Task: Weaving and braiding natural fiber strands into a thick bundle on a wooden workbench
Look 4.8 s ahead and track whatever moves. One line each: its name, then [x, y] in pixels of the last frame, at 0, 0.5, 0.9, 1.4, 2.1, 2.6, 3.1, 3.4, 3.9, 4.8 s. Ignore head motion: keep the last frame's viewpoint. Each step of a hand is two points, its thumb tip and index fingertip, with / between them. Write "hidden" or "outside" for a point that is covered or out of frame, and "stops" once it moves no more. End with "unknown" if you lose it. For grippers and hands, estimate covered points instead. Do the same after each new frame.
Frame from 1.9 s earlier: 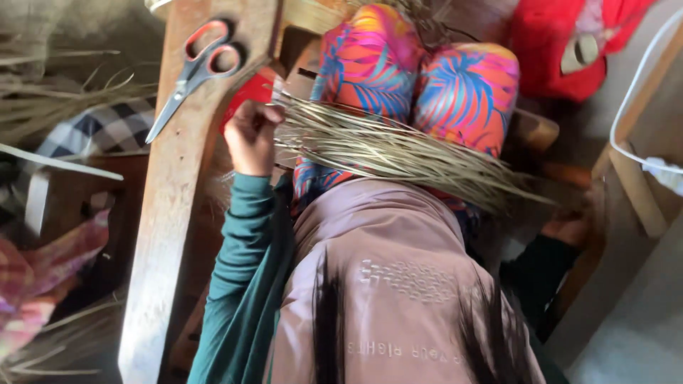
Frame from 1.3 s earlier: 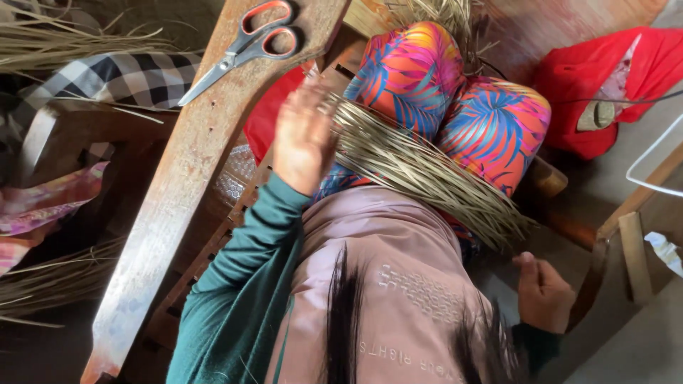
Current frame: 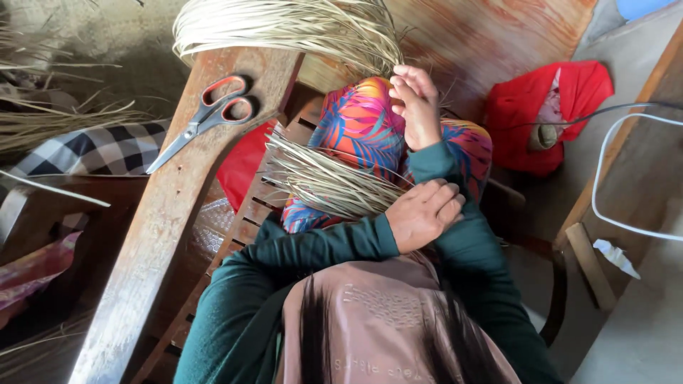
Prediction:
long pale fiber strand: hidden hidden hidden [265, 46] [249, 73] [312, 122] [391, 154] [397, 149] [339, 110] [396, 156]
left hand: [463, 216]/[464, 196] [415, 190]/[422, 165] [382, 196]/[399, 177] [359, 190]/[384, 172] [337, 169]/[353, 159] [333, 130]/[348, 128] [360, 146]/[369, 165] [297, 176]/[304, 193] [148, 193]/[179, 205] [363, 198]/[369, 198]
right hand: [396, 82]/[396, 71] [335, 64]/[327, 55] [316, 72]/[309, 58] [316, 57]/[313, 58] [289, 72]/[287, 75] [352, 146]/[350, 143] [413, 138]/[405, 141] [460, 118]/[453, 121] [542, 112]/[535, 105] [415, 153]/[403, 153]

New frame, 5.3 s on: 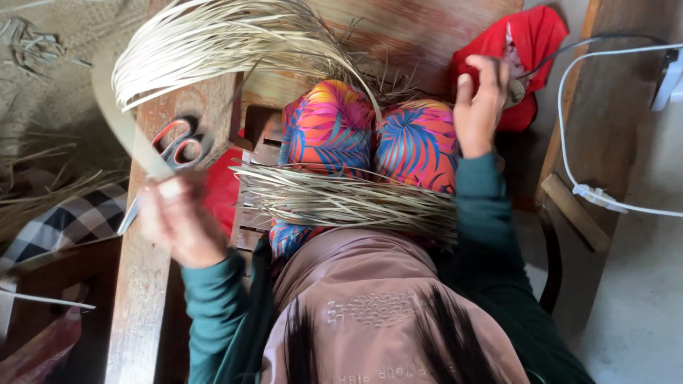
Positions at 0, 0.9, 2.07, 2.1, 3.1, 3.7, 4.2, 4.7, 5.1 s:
long pale fiber strand: [243, 85] [382, 165] [375, 140] [375, 141] [362, 151] [342, 149] [357, 154] [352, 163] [363, 163]
left hand: [177, 187]/[193, 187] [300, 226]/[310, 228] [237, 222]/[242, 224] [235, 222]/[240, 224] [221, 231]/[217, 235] [193, 206]/[202, 208] [217, 215]/[221, 213] [208, 243]/[202, 223] [218, 240]/[225, 241]
right hand: [461, 83]/[458, 70] [461, 86]/[447, 90] [475, 66]/[453, 67] [474, 65]/[452, 66] [464, 75]/[445, 65] [487, 82]/[477, 74] [490, 83]/[474, 69] [501, 88]/[486, 73] [503, 94]/[485, 81]

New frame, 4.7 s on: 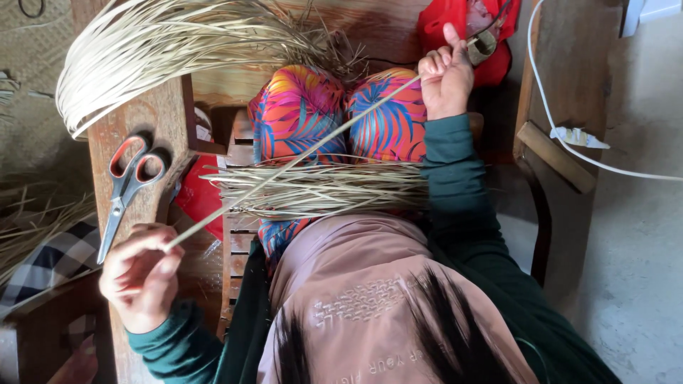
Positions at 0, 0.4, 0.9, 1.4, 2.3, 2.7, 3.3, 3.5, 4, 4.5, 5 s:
long pale fiber strand: [318, 145] [329, 143] [343, 140] [331, 91] [303, 147] [297, 155] [316, 154] [306, 140] [312, 121] [349, 114] [321, 161]
left hand: [177, 253]/[166, 233] [188, 248]/[195, 248] [217, 224]/[216, 219] [301, 168]/[298, 170] [302, 164]/[292, 149] [300, 168]/[293, 157] [315, 163]/[311, 160] [300, 139]/[298, 138] [312, 159]/[311, 152] [274, 183]/[283, 194] [190, 226]/[190, 226]
right hand: [463, 39]/[446, 25] [466, 45]/[446, 34] [489, 28]/[463, 24] [333, 151]/[325, 116] [312, 140]/[302, 140] [304, 152]/[295, 151] [317, 147]/[317, 152] [320, 149]/[311, 147] [319, 153]/[320, 147] [303, 172]/[306, 177] [416, 131]/[408, 133]

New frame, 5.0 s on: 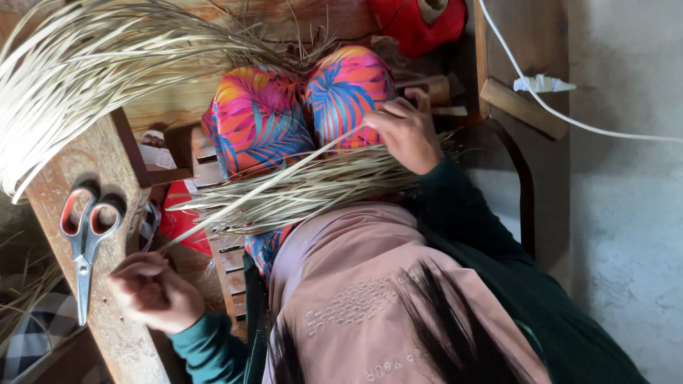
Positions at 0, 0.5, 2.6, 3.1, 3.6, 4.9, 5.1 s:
long pale fiber strand: [280, 177] [299, 186] hidden hidden hidden hidden hidden
long pale fiber strand: hidden hidden hidden [50, 167] [47, 170] [37, 210] [69, 204]
left hand: [159, 277]/[157, 279] [183, 218]/[177, 222] [114, 164]/[63, 145] [135, 160]/[84, 129] [145, 165]/[89, 132] [140, 164]/[137, 161] [220, 181]/[221, 174]
right hand: [373, 121]/[366, 124] [426, 149]/[418, 152] unknown

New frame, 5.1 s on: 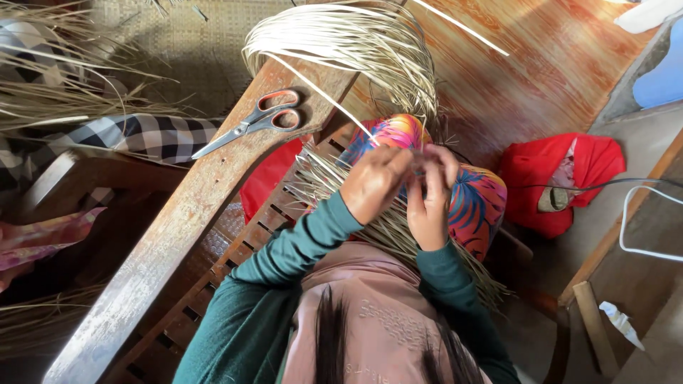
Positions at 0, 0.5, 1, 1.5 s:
long pale fiber strand: [326, 96] [349, 142] [388, 133] [343, 147]
right hand: [412, 172]/[414, 155] [438, 188]/[437, 185] [508, 172]/[507, 171] [564, 173]/[555, 170]

